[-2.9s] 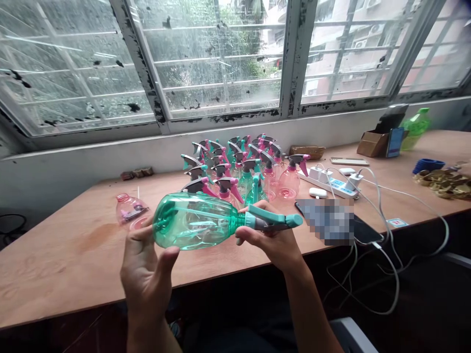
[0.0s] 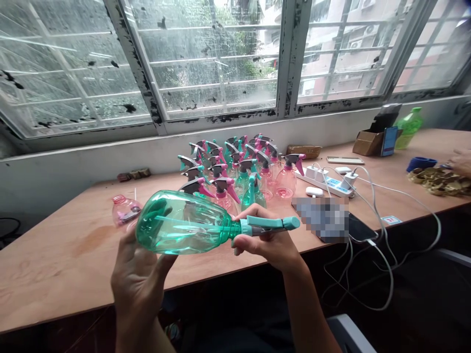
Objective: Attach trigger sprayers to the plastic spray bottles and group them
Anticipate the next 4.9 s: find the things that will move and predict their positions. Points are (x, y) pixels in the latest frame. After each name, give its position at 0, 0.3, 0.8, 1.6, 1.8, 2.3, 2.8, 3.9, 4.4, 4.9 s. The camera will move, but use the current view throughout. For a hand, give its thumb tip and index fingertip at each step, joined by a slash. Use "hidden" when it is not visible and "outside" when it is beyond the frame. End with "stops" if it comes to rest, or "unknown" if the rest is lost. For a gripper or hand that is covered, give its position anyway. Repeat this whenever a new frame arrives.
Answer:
green spray bottle with teal trigger: (202, 225) (200, 223) (209, 215) (206, 224) (208, 217) (212, 219) (209, 214) (208, 213) (204, 221) (207, 218)
left hand: (178, 240)/(151, 219) (181, 246)/(146, 225) (184, 237)/(159, 219) (175, 247)/(156, 227) (180, 240)/(160, 221) (187, 239)/(164, 221) (180, 233)/(161, 212) (182, 240)/(151, 218) (171, 241)/(152, 224) (179, 251)/(152, 220)
right hand: (232, 243)/(238, 225) (234, 239)/(240, 225) (239, 226)/(248, 220) (233, 233)/(243, 221) (236, 226)/(243, 217) (238, 228)/(246, 219) (231, 233)/(240, 214) (232, 234)/(239, 219) (228, 241)/(236, 223) (235, 233)/(243, 221)

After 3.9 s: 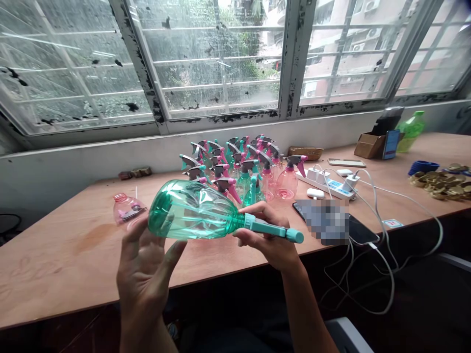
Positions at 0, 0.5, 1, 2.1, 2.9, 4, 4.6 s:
green spray bottle with teal trigger: (210, 213) (205, 221) (209, 218) (208, 218) (208, 220) (212, 222) (205, 222)
left hand: (183, 239)/(153, 217) (173, 241)/(154, 223) (180, 251)/(154, 219) (174, 237)/(153, 213) (171, 248)/(150, 218) (179, 247)/(163, 217) (190, 245)/(164, 215)

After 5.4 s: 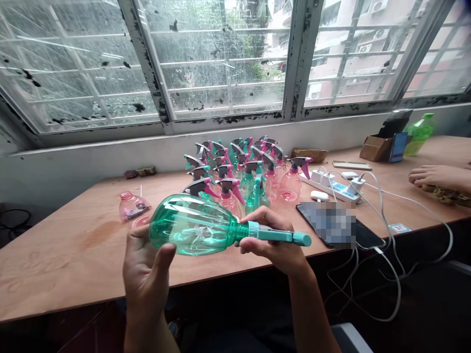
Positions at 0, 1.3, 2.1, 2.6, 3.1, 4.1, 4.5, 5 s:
green spray bottle with teal trigger: (210, 227) (213, 216) (214, 216) (214, 217) (210, 223) (211, 222) (216, 213) (214, 218)
left hand: (169, 242)/(160, 225) (191, 232)/(167, 206) (195, 232)/(168, 213) (193, 233)/(172, 211) (167, 244)/(157, 223) (167, 240)/(155, 225) (182, 236)/(160, 206) (185, 234)/(158, 222)
right hand: (235, 252)/(245, 227) (236, 243)/(245, 225) (238, 236)/(246, 222) (235, 243)/(245, 225) (237, 241)/(244, 226) (239, 238)/(246, 224) (243, 233)/(250, 219) (239, 236)/(246, 222)

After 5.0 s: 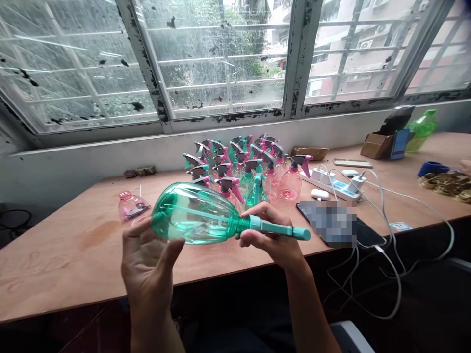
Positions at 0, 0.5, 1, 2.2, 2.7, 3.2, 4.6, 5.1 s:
green spray bottle with teal trigger: (212, 217) (211, 221) (215, 219) (217, 213) (217, 214) (212, 225) (203, 224) (199, 229)
left hand: (183, 234)/(155, 222) (170, 239)/(165, 215) (176, 242)/(166, 211) (201, 239)/(178, 210) (189, 240)/(172, 208) (190, 251)/(158, 202) (174, 244)/(149, 208) (175, 243)/(151, 211)
right hand: (238, 235)/(245, 221) (237, 240)/(245, 223) (241, 234)/(249, 221) (237, 232)/(246, 216) (242, 228)/(249, 217) (244, 222)/(247, 215) (232, 227)/(239, 225) (229, 234)/(236, 225)

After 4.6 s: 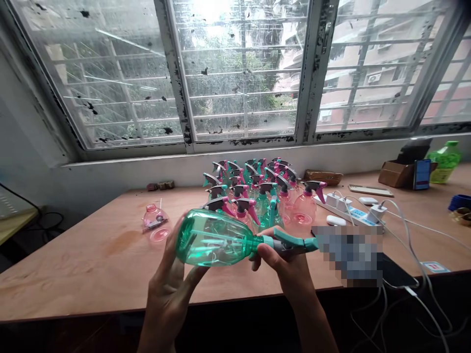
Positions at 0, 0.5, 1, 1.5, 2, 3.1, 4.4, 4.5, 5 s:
green spray bottle with teal trigger: (230, 239) (226, 243) (228, 242) (223, 247) (225, 247) (222, 263) (224, 276) (224, 274) (227, 273)
left hand: (206, 254)/(186, 220) (207, 253)/(187, 223) (206, 254)/(188, 221) (200, 255)/(184, 220) (192, 254)/(184, 219) (171, 272)/(185, 227) (143, 300)/(184, 233) (122, 293)/(185, 224) (150, 268)/(195, 225)
right hand: (257, 244)/(261, 244) (254, 251)/(258, 244) (256, 250)/(260, 243) (251, 251)/(256, 244) (251, 252)/(256, 244) (249, 261)/(255, 252) (254, 277)/(258, 263) (249, 286)/(258, 265) (251, 281)/(259, 263)

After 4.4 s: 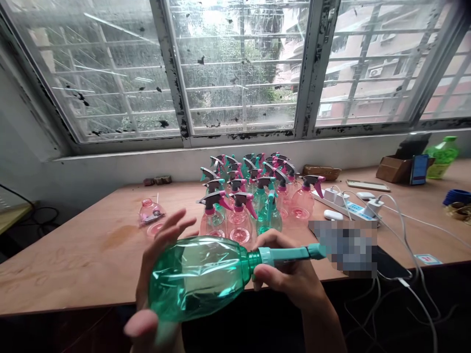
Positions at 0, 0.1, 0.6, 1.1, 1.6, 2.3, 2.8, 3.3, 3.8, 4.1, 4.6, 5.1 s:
green spray bottle with teal trigger: (219, 272) (219, 269) (222, 268) (221, 270) (222, 262) (230, 251) (220, 256) (229, 256) (230, 244) (226, 255) (230, 247) (233, 248)
left hand: (130, 298)/(177, 228) (108, 291)/(179, 219) (141, 264)/(190, 220) (136, 269)/(181, 216) (165, 264)/(176, 214) (172, 246)/(185, 212) (169, 273)/(167, 212) (213, 272)/(185, 216) (202, 261)/(191, 219) (192, 289)/(177, 216) (202, 274)/(182, 218) (208, 267)/(184, 218)
right hand: (251, 272)/(255, 258) (245, 281)/(254, 259) (247, 276)/(255, 257) (248, 279)/(255, 258) (247, 275)/(251, 253) (250, 261)/(256, 242) (244, 262)/(251, 246) (254, 255)/(261, 247) (254, 245)/(260, 241) (252, 263)/(259, 248) (253, 255)/(258, 244) (258, 257)/(264, 243)

